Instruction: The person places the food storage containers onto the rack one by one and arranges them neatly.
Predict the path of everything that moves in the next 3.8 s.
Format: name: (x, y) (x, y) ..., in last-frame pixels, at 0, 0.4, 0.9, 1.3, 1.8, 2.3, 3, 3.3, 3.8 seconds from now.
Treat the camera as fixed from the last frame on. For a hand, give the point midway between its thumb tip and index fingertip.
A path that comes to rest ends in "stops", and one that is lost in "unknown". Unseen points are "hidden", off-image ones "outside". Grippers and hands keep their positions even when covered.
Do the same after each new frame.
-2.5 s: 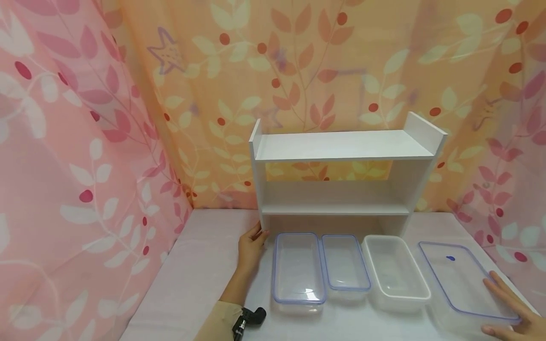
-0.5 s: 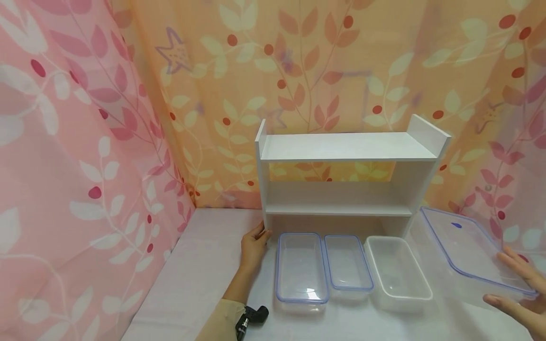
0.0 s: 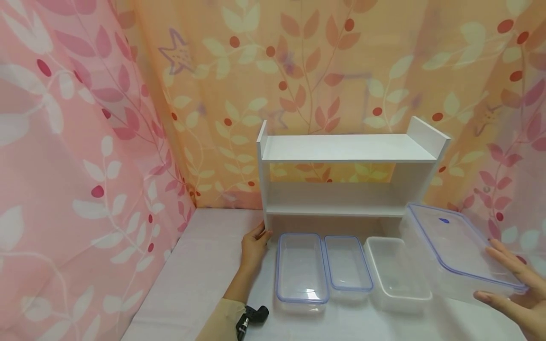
clear container with blue-rimmed lid and blue valve: (457, 255) (445, 245) (432, 235) (423, 226) (407, 215) (396, 204) (377, 186) (371, 179) (363, 165)
right hand: (486, 272) (476, 265) (464, 253) (453, 242) (437, 233) (426, 220) (405, 196) (397, 187) (387, 170)

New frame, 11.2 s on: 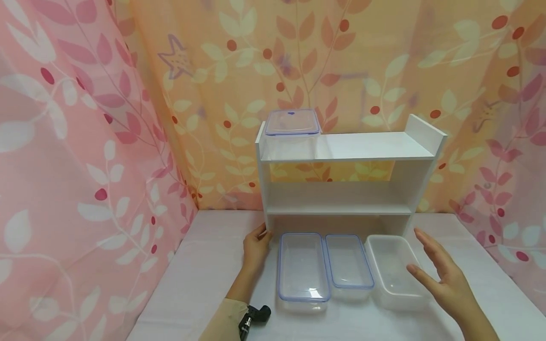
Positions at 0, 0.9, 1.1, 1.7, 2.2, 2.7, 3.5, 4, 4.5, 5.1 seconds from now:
clear container with white-rimmed lid: (398, 270) (398, 270) (398, 270) (399, 270) (399, 269) (400, 268) (400, 265) (404, 261) (401, 251) (414, 235)
right hand: (416, 253) (412, 275) (410, 281) (408, 285) (407, 284) (408, 283) (412, 279) (417, 273) (415, 262) (436, 247)

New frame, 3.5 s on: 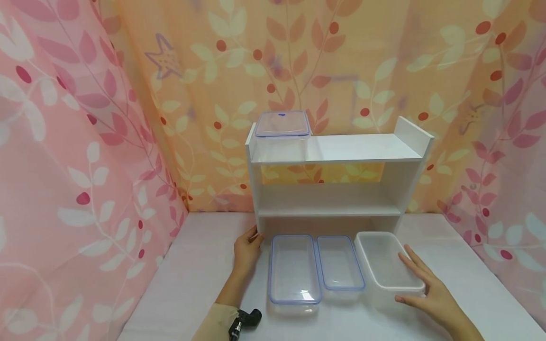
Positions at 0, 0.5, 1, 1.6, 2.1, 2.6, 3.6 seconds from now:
clear container with white-rimmed lid: (389, 267) (392, 262) (388, 253) (402, 237) (414, 211) (417, 185) (400, 147)
right hand: (401, 279) (407, 273) (404, 262) (424, 248) (440, 221) (444, 184) (422, 142)

